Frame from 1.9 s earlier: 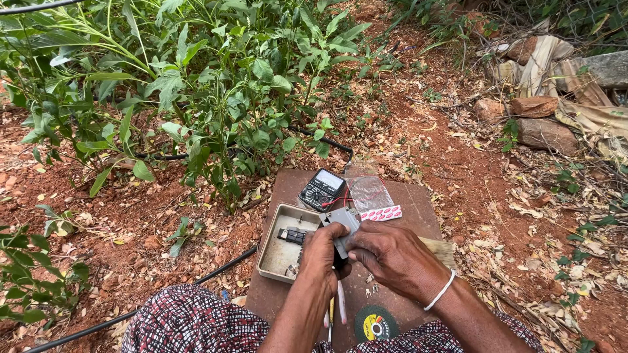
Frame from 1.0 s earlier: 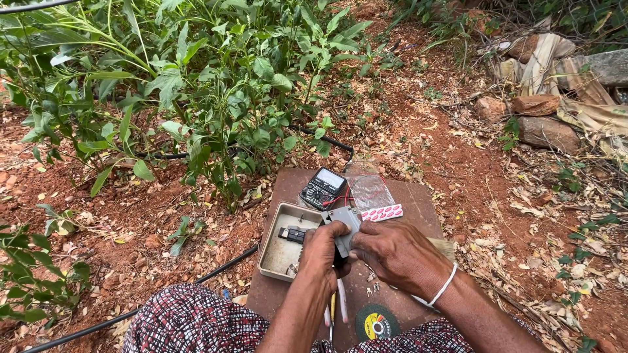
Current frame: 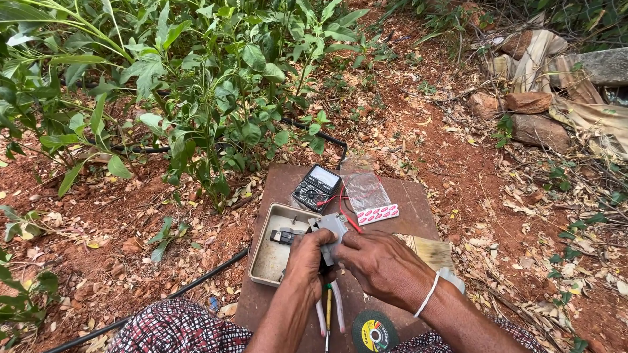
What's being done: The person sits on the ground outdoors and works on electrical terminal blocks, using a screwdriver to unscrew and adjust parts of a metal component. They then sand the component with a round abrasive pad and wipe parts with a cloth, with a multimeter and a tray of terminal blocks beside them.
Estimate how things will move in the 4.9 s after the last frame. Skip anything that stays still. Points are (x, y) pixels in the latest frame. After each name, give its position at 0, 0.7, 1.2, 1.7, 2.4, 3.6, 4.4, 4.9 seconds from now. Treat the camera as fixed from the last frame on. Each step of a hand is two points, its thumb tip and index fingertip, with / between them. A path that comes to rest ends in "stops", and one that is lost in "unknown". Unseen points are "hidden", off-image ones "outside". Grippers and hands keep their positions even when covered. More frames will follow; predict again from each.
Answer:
grey metal and black electrical component: (331, 238) (315, 251) (317, 254) (314, 257) (317, 249) stops
green-handled screwdriver with yellow shaft: (329, 297) (329, 297) (334, 304) (344, 269) (373, 176) (353, 204) (350, 210) (353, 217)
left hand: (330, 234)/(330, 237) (315, 235)/(318, 237) (320, 243)/(319, 238) (315, 245)/(316, 242) (322, 241)/(309, 246) (321, 239)/(320, 251) stops
right hand: (349, 265)/(341, 258) (343, 278)/(347, 276) (334, 273)/(337, 269) (327, 273)/(329, 267) (381, 155)/(387, 141) (345, 215)/(349, 212) (339, 220)/(352, 218) (344, 228)/(349, 214)

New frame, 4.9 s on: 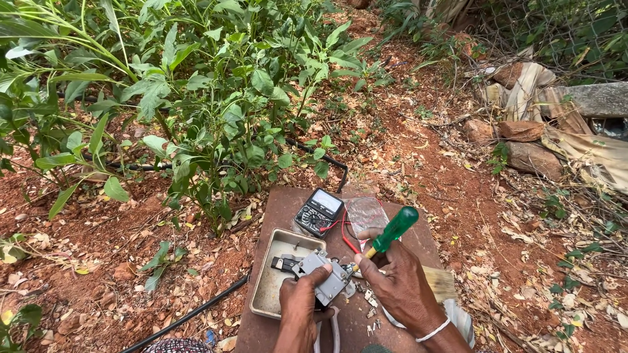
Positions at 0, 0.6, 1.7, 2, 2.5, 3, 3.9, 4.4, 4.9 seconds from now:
green-handled screwdriver with yellow shaft: (373, 251) (374, 251) (372, 249) (372, 252) (376, 252) (381, 254) (374, 254) (361, 256) (373, 256)
left hand: (327, 268)/(323, 274) (328, 270)/(320, 277) (329, 272)/(319, 275) (329, 271)/(319, 275) (327, 270)/(309, 278) stops
right hand: (359, 259)/(363, 244) (359, 257)/(362, 247) (350, 260)/(364, 267) (353, 267)/(355, 265) (352, 264)/(364, 266) (357, 262)/(361, 251) (357, 266)/(354, 251) (353, 270)/(350, 264) (359, 267)/(354, 260)

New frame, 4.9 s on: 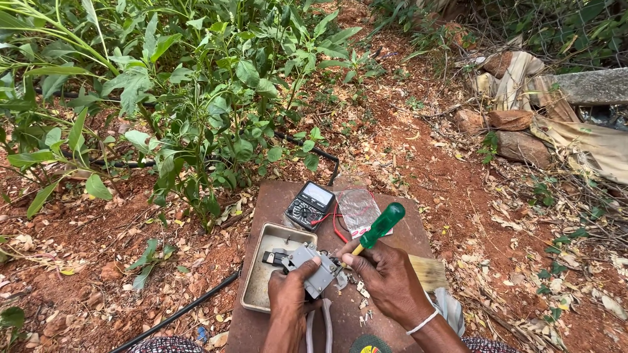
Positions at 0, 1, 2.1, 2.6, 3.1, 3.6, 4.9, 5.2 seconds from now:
grey metal and black electrical component: (313, 271) (321, 277) (327, 278) stops
green-handled screwdriver with yellow shaft: (361, 247) (350, 226) (348, 226) (343, 234) (351, 231) stops
left hand: (316, 263)/(302, 271) (325, 267)/(304, 269) (335, 268)/(320, 269) (332, 271)/(320, 269) stops
right hand: (347, 259)/(342, 252) (333, 243)/(336, 240) (327, 237)/(331, 236) (321, 241)/(333, 238) (326, 244)/(336, 241) (328, 243)/(333, 223) (326, 243)/(339, 246) (327, 243)/(328, 236)

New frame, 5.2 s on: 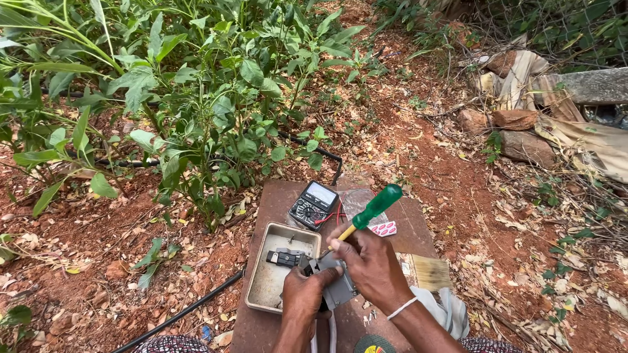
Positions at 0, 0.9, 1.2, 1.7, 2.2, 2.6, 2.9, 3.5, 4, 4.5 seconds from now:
green-handled screwdriver with yellow shaft: (353, 227) (335, 230) (350, 227) (351, 228) (350, 229) (351, 232) (345, 234) (356, 232) (350, 233) (360, 228)
left hand: (337, 272)/(323, 272) (334, 272)/(325, 271) (337, 272)/(323, 272) (338, 272)/(324, 271) (338, 273)/(324, 271) (337, 273)/(324, 270) (337, 273)/(325, 271) (336, 267)/(323, 266) (336, 269)/(327, 268) (328, 262)/(317, 266)
right hand: (331, 242)/(332, 235) (324, 242)/(320, 238) (331, 238)/(337, 232) (333, 238)/(334, 236) (330, 240)/(334, 241) (332, 243)/(330, 239) (332, 241)/(326, 230) (337, 235)/(334, 237) (338, 236)/(340, 228) (357, 215)/(383, 168)

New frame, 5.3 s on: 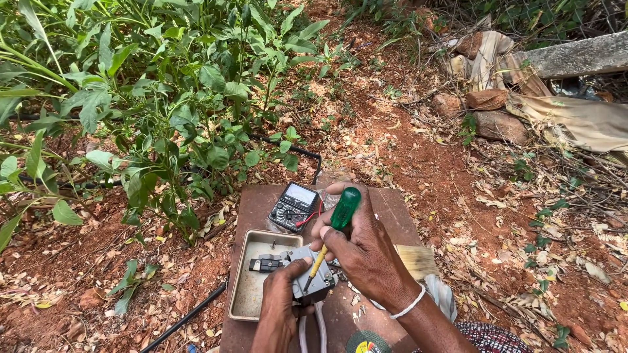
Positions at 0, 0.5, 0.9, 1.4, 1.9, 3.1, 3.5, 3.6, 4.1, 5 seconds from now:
green-handled screwdriver with yellow shaft: (328, 242) (325, 248) (324, 250) (322, 252) (323, 255) (331, 254) (326, 257) (325, 260) (324, 269) (317, 276)
left hand: (305, 261)/(305, 272) (303, 265)/(310, 273) (307, 267)/(314, 275) (308, 266)/(318, 275) (310, 269)/(319, 275) (310, 267)/(308, 274) stops
right hand: (329, 227)/(332, 190) (324, 234)/(322, 194) (323, 239)/(317, 199) (324, 248)/(311, 207) (324, 250)/(309, 209) (327, 241)/(346, 183) (326, 240)/(330, 194) (325, 243)/(317, 194) (327, 252)/(324, 218) (318, 263)/(302, 231)

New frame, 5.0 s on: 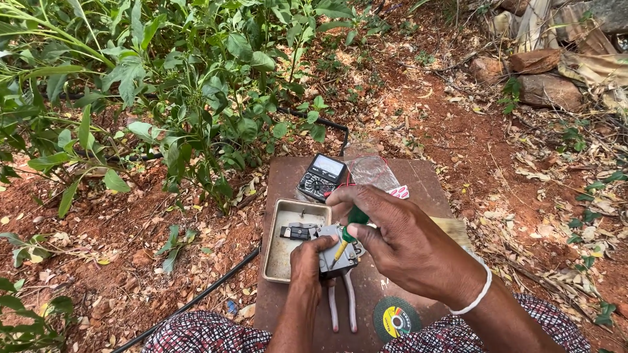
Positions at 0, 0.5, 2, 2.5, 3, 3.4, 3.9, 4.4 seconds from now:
green-handled screwdriver with yellow shaft: (345, 242) (344, 242) (349, 235) (354, 237) (351, 239) (351, 236) (354, 232) (356, 237)
right hand: (347, 230)/(330, 198) (344, 226)/(347, 206) (348, 219)/(350, 185) (346, 231)/(334, 193) (345, 220)/(345, 193) (342, 220)/(347, 182) (345, 209)/(353, 182) (352, 212)/(357, 183)

